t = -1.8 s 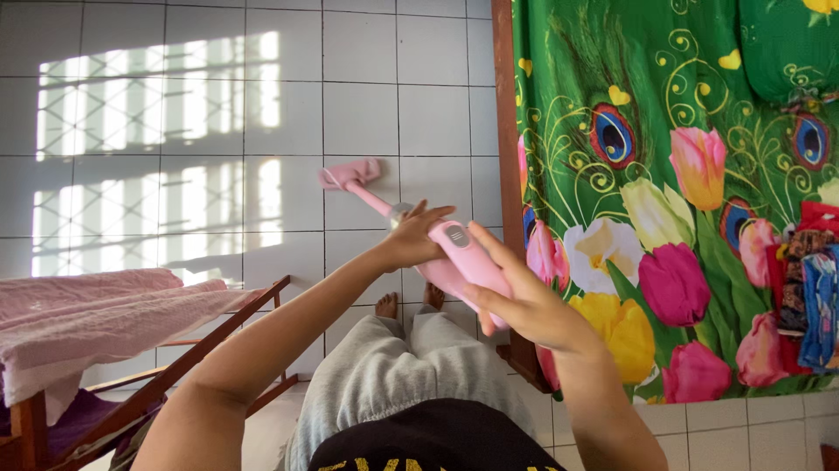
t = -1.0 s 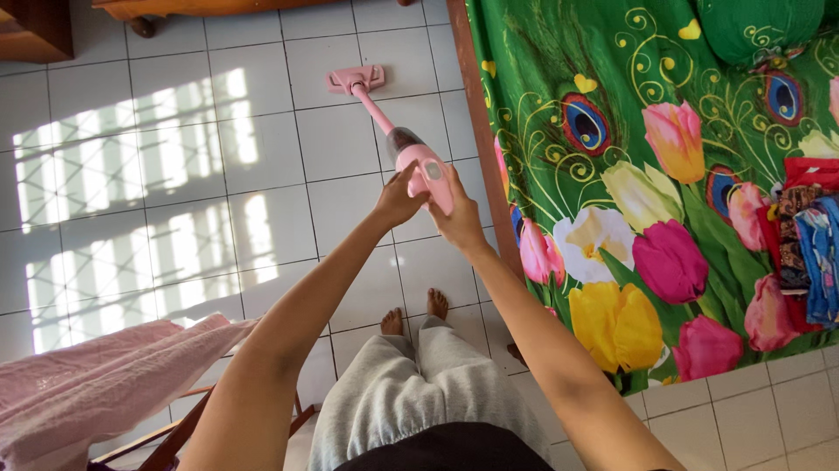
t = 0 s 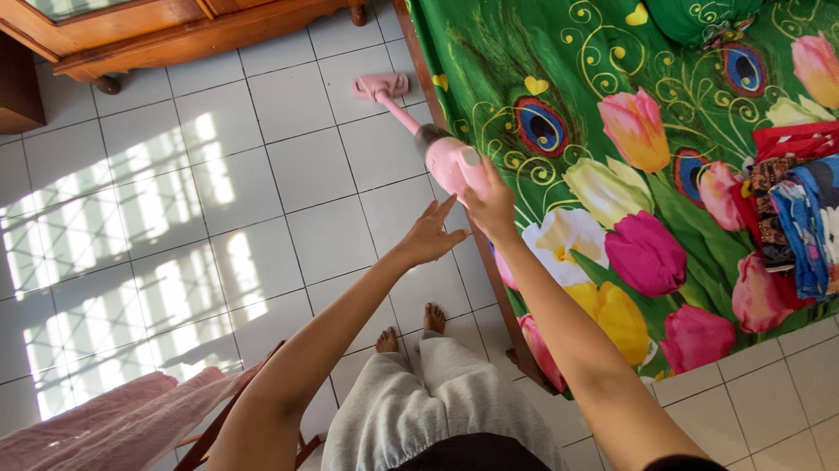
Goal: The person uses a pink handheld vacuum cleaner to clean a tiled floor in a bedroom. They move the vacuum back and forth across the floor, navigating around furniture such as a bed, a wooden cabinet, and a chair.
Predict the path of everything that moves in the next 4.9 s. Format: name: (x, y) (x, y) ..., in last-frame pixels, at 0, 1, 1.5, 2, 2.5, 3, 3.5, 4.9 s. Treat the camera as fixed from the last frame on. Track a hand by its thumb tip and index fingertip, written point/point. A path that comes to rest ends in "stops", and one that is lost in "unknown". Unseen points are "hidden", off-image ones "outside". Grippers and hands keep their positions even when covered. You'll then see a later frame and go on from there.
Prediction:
pink stick vacuum cleaner: (430, 139) (509, 235) (515, 298) (574, 418) (525, 331) outside (529, 377) (342, 375)
left hand: (464, 235)/(452, 195) (509, 282)/(497, 240) (525, 354)/(514, 310) (575, 436)/(578, 381) (543, 382)/(539, 332) outside (570, 396)/(581, 375) (392, 378)/(389, 360)
right hand: (465, 186)/(485, 153) (583, 293)/(596, 256) (573, 369)/(584, 334) outside/(689, 461) (574, 417)/(582, 377) outside (606, 463)/(599, 408) (402, 433)/(386, 383)

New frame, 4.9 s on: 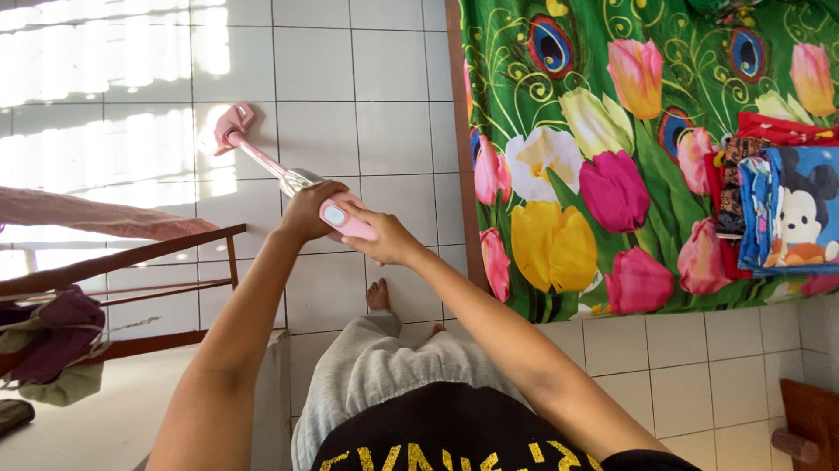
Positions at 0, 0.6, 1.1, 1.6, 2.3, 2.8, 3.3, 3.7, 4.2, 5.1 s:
pink stick vacuum cleaner: (298, 182) (392, 259) (418, 253) (514, 286) (355, 316) (385, 325) (429, 341) (420, 351) (531, 381) (550, 392)
left hand: (345, 215)/(346, 196) (457, 289)/(462, 261) (474, 273)/(470, 248) (590, 286)/(564, 244) (419, 316)/(401, 286) (451, 311)/(440, 284) (499, 326)/(499, 295) (488, 356)/(488, 323) (548, 360)/(573, 342) (535, 365)/(544, 328)
right hand: (343, 241)/(339, 197) (472, 322)/(464, 272) (493, 307)/(476, 264) (662, 310)/(607, 273) (447, 336)/(413, 304) (482, 340)/(450, 304) (542, 371)/(513, 322) (518, 398)/(492, 346) (598, 415)/(600, 360) outside/(611, 399)

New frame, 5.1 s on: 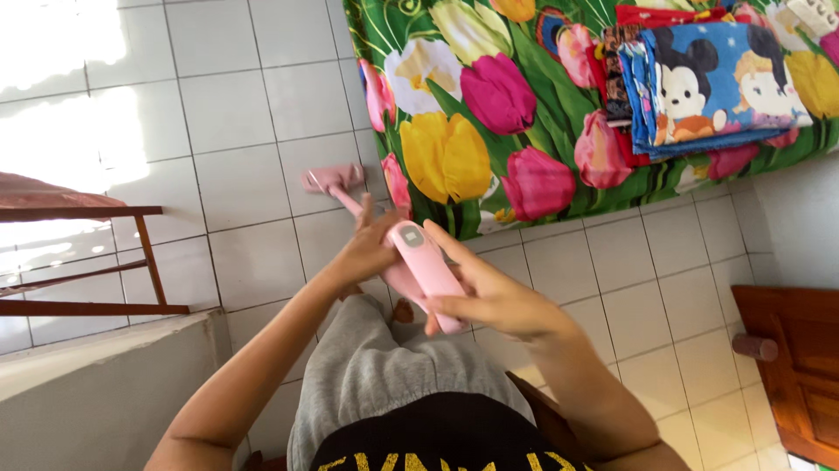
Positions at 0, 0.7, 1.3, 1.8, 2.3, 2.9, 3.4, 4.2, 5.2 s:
pink stick vacuum cleaner: (397, 251) (376, 197) (371, 195) (434, 227) (412, 176) (401, 251) (429, 267) (345, 343) (300, 385)
left hand: (406, 247)/(410, 209) (396, 209)/(395, 195) (394, 247)/(404, 219) (446, 244)/(457, 213) (465, 196)/(455, 168) (466, 246)/(430, 224) (484, 233)/(456, 213) (390, 281)/(347, 289) (305, 307)/(278, 329)
right hand: (435, 308)/(431, 227) (390, 261)/(414, 194) (391, 269)/(390, 234) (462, 272)/(445, 219) (488, 201)/(459, 178) (494, 254)/(451, 241) (527, 237)/(477, 226) (423, 304)/(377, 310) (327, 294)/(292, 334)

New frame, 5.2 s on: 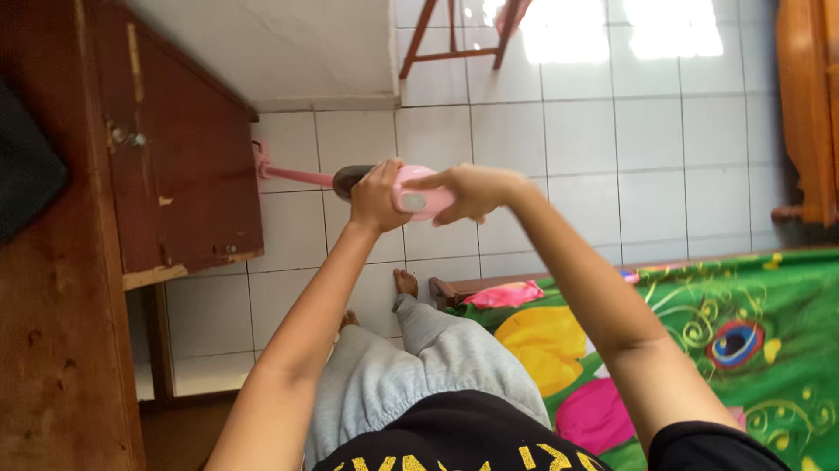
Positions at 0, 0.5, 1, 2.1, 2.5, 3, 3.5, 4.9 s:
pink stick vacuum cleaner: (350, 183) (359, 197) (394, 223) (311, 377) (246, 399) (280, 402) (294, 423) (297, 460)
left hand: (417, 196)/(402, 168) (439, 216)/(417, 182) (491, 225)/(455, 180) (404, 345)/(372, 323) (314, 398)/(294, 371) (354, 395)/(325, 369) (381, 394)/(335, 366) (388, 413)/(340, 384)
right hand: (441, 224)/(404, 185) (452, 239)/(419, 203) (501, 251)/(460, 210) (401, 419)/(363, 373) (318, 446)/(293, 410) (372, 434)/(335, 408) (390, 437)/(352, 415) outside

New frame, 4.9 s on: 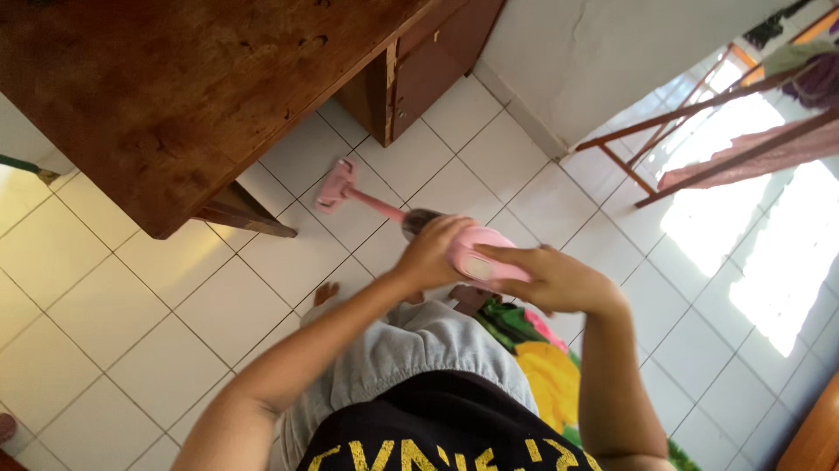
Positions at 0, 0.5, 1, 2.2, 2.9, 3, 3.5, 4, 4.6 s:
pink stick vacuum cleaner: (419, 224) (327, 210) (339, 283) (308, 377) (470, 205) (472, 202) (491, 238) (538, 283) (564, 307)
left hand: (476, 274)/(473, 220) (371, 276)/(379, 224) (374, 371)/(414, 334) (318, 451)/(352, 448) (434, 246)/(474, 224) (440, 246)/(470, 226) (446, 266)/(472, 270) (499, 278)/(513, 292) (518, 323)/(526, 311)
right hand: (488, 286)/(472, 253) (361, 284)/(365, 252) (348, 457)/(376, 357) outside (417, 247)/(468, 246) (419, 237)/(475, 242) (430, 250)/(483, 270) (486, 248)/(518, 286) (515, 278)/(537, 313)

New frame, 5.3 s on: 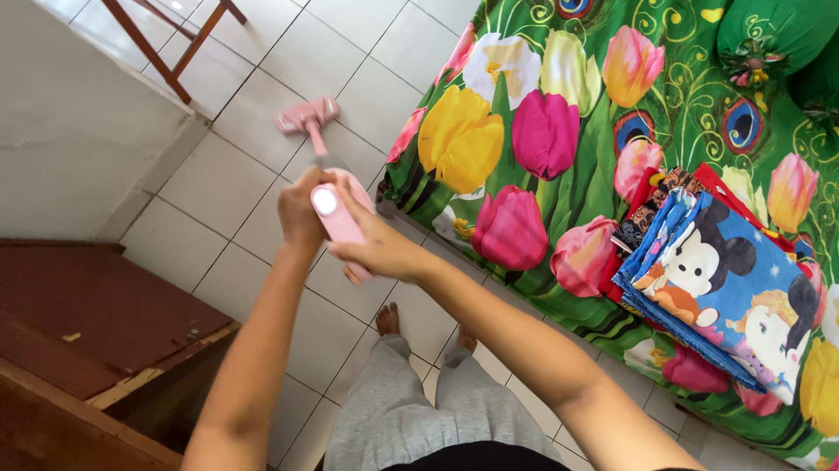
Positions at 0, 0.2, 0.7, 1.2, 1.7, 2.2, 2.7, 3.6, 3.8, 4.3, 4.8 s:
pink stick vacuum cleaner: (326, 166) (305, 159) (375, 261) (419, 314) (448, 340) (588, 447) (503, 409) outside outside outside outside
left hand: (339, 183)/(330, 183) (328, 181)/(310, 182) (411, 282)/(400, 273) (447, 324)/(435, 309) (479, 347)/(464, 325) (628, 438)/(612, 422) (532, 416)/(516, 392) outside/(774, 466) outside/(703, 449) outside/(697, 454) outside
right hand: (333, 252)/(339, 179) (312, 241)/(324, 178) (428, 341)/(412, 287) (493, 392)/(458, 333) (523, 394)/(494, 355) outside/(666, 457) (579, 468)/(551, 423) outside outside outside outside

